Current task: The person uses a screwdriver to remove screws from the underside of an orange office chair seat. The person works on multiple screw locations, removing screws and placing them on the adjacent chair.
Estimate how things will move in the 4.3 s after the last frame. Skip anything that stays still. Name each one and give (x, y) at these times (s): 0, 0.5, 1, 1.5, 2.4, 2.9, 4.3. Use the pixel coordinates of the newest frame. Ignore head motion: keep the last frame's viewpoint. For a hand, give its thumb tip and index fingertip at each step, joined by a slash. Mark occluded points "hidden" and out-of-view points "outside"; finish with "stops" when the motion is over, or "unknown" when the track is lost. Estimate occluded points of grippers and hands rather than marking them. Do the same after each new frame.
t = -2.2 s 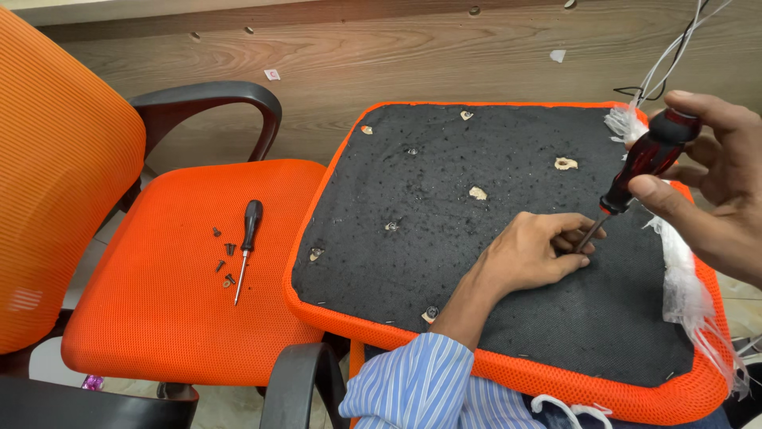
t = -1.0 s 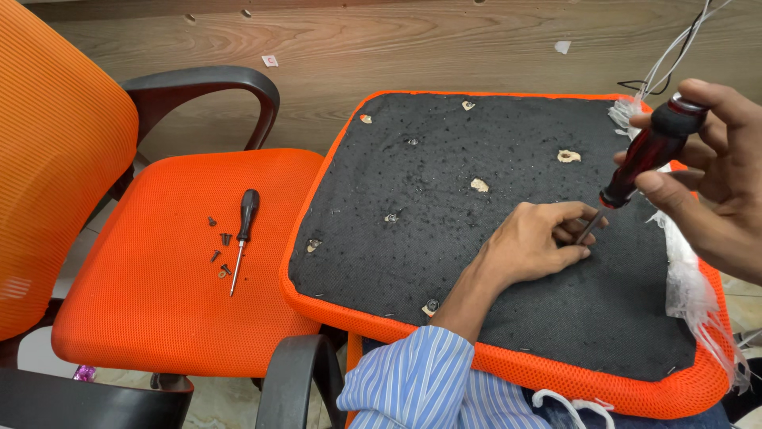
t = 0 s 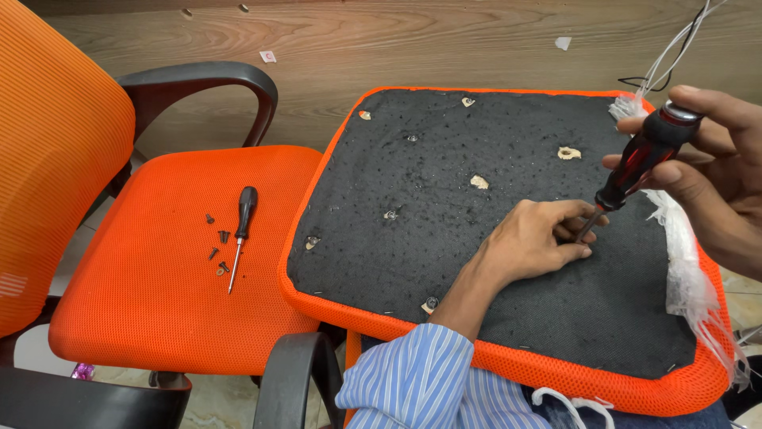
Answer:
red and black screwdriver: (631, 169) (634, 164) (637, 162) (632, 169) (654, 176) (645, 163) (609, 161)
right hand: (660, 173)/(675, 100) (658, 164)/(682, 86) (632, 183)/(682, 85) (657, 176)/(680, 107) (638, 184)/(695, 113) (666, 153)/(699, 76) (616, 175)/(650, 99)

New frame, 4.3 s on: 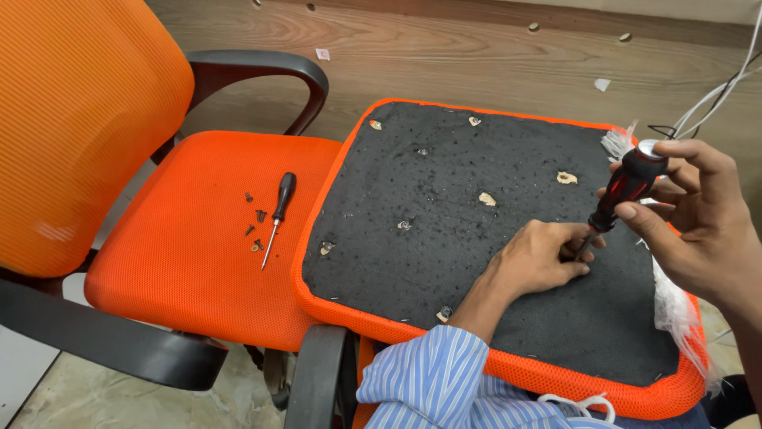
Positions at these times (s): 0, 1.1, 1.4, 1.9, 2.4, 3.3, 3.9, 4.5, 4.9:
red and black screwdriver: (618, 197) (597, 203) (591, 188) (554, 196) (577, 186) (610, 180) (605, 187) (618, 187) (621, 189)
left hand: (584, 270)/(597, 243) (552, 257)/(555, 231) (547, 256)/(548, 228) (549, 262)/(551, 240) (559, 259)/(561, 235) (568, 259)/(574, 229) (573, 262)/(578, 230) (574, 263)/(581, 235) (576, 267)/(585, 240)
right hand: (622, 210)/(660, 147) (594, 216)/(645, 163) (606, 194)/(643, 146) (563, 196)/(583, 153) (581, 187)/(622, 146) (618, 172)/(644, 110) (625, 175)/(629, 122) (652, 168)/(650, 132) (647, 175)/(659, 133)

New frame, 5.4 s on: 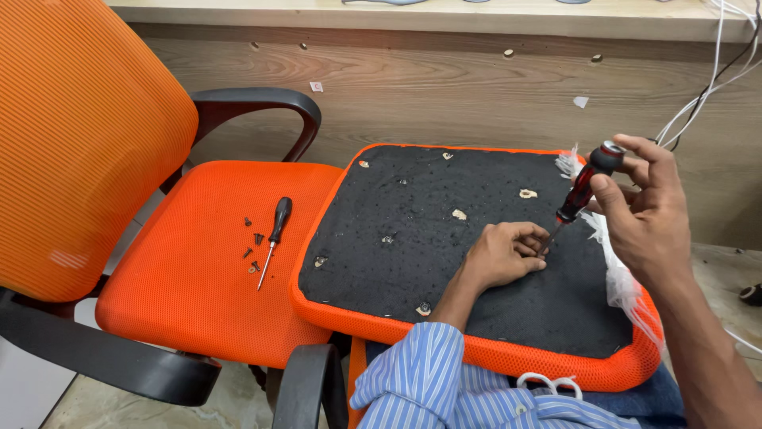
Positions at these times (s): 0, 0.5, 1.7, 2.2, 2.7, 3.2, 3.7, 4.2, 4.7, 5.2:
red and black screwdriver: (579, 194) (560, 196) (588, 199) (578, 189) (571, 194) (584, 193) (586, 189) (583, 193) (602, 204) (605, 197)
left hand: (541, 264)/(547, 238) (541, 264)/(549, 242) (549, 257)/(554, 245) (547, 262)/(549, 247) (552, 259)/(550, 252) (553, 259)/(554, 246) (550, 257)/(554, 248) (548, 257)/(554, 253) (548, 256)/(560, 250) (552, 254)/(559, 247)
right hand: (596, 181)/(620, 142) (558, 198)/(580, 155) (572, 208)/(622, 152) (580, 201)/(612, 141) (572, 190)/(597, 147) (584, 193)/(619, 149) (581, 189)/(630, 130) (580, 205)/(598, 147) (590, 198)/(640, 156) (590, 193)/(645, 147)

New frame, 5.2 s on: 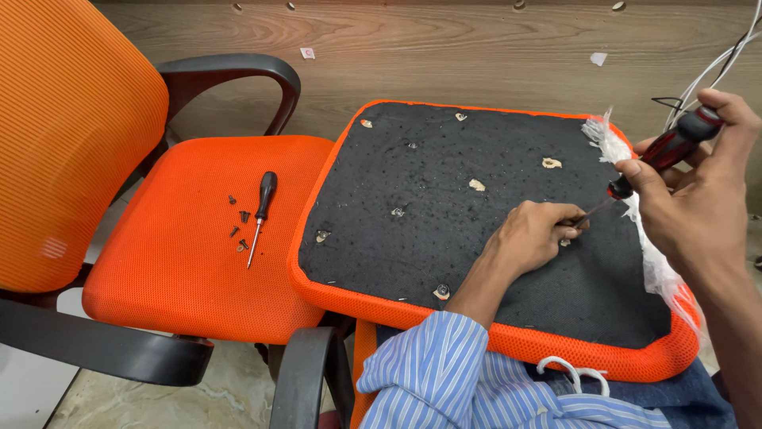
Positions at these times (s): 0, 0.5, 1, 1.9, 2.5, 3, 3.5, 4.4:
red and black screwdriver: (645, 167) (645, 162) (550, 151) (377, 174) (292, 220) (271, 235) (263, 244) (266, 231)
left hand: (576, 231)/(582, 222) (577, 229)/(587, 216) (484, 201)/(498, 193) (329, 189)/(340, 182) (262, 226)/(264, 217) (258, 264)/(228, 250) (262, 267)/(234, 250) (271, 247)/(236, 237)
right hand: (626, 163)/(701, 107) (640, 167)/(658, 146) (558, 156)/(606, 113) (389, 166)/(391, 156) (311, 231)/(313, 208) (287, 248)/(288, 225) (276, 256)/(275, 231) (283, 241)/(282, 216)

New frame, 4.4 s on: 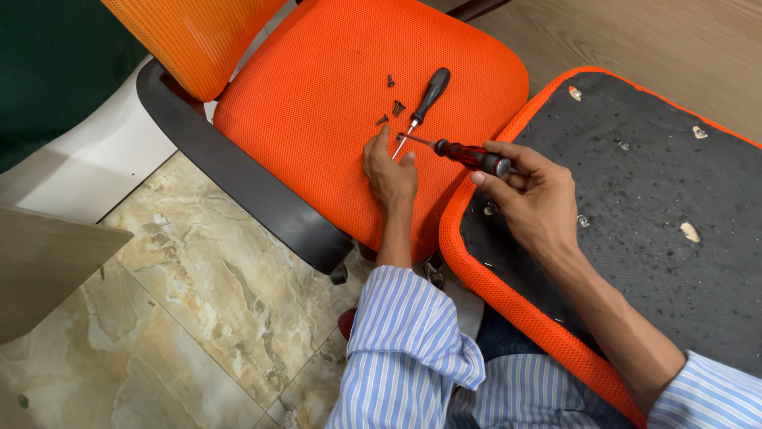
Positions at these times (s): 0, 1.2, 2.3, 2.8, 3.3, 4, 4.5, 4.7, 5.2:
red and black screwdriver: (461, 154) outside outside outside outside outside outside outside outside
small dark screw: (401, 136) (726, 164) outside outside outside outside outside outside outside
left hand: (413, 156)/(381, 125) outside outside outside outside outside outside outside outside
right hand: (478, 178)/(489, 145) outside outside outside outside outside outside outside outside

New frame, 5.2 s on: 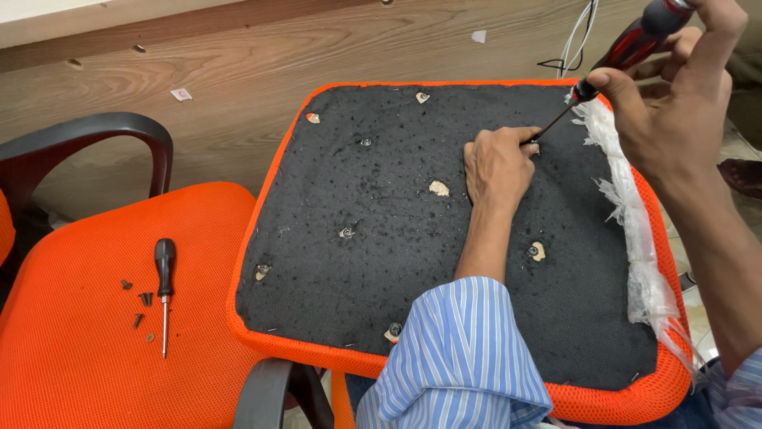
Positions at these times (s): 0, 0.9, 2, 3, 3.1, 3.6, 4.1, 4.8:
red and black screwdriver: (612, 64) (591, 67) (574, 71) (590, 86) (590, 80) (599, 87) (588, 86) (576, 76)
right hand: (608, 72)/(678, 23) (594, 67)/(642, 9) (580, 76)/(618, 28) (567, 105)/(637, 52) (579, 104)/(640, 54) (581, 104)/(653, 61) (568, 106)/(635, 55) (565, 99)/(615, 47)

